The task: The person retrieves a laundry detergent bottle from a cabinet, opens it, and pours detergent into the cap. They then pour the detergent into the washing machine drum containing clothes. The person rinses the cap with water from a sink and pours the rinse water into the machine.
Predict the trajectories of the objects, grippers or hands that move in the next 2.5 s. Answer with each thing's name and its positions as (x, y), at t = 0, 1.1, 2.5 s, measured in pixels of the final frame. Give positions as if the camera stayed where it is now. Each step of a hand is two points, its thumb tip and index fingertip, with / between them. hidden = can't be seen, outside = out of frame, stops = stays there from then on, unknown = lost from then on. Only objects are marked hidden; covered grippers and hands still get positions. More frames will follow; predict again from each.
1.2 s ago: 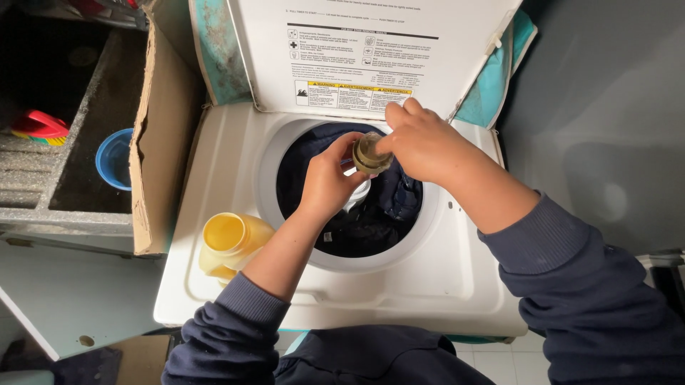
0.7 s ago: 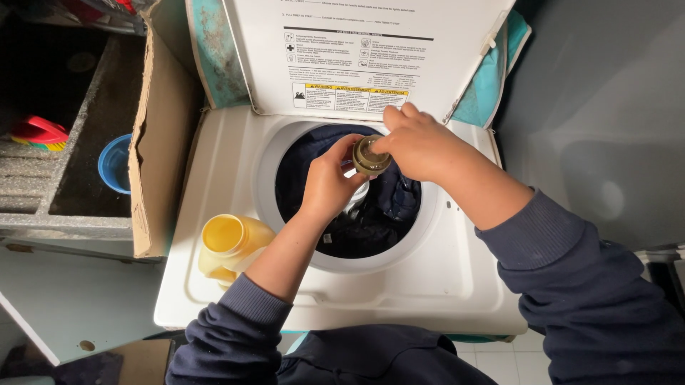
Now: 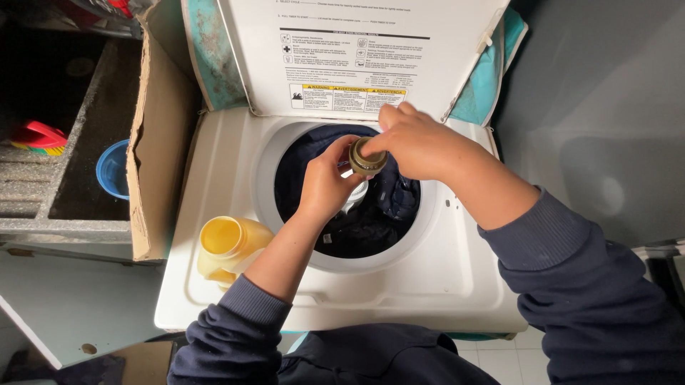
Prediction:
translucent detergent cap: (367, 157) (367, 162) (337, 143)
left hand: (370, 177)/(358, 140) (371, 179)/(359, 144) (329, 153)/(328, 134)
right hand: (406, 149)/(371, 163) (406, 149)/(373, 153) (422, 170)/(401, 152)

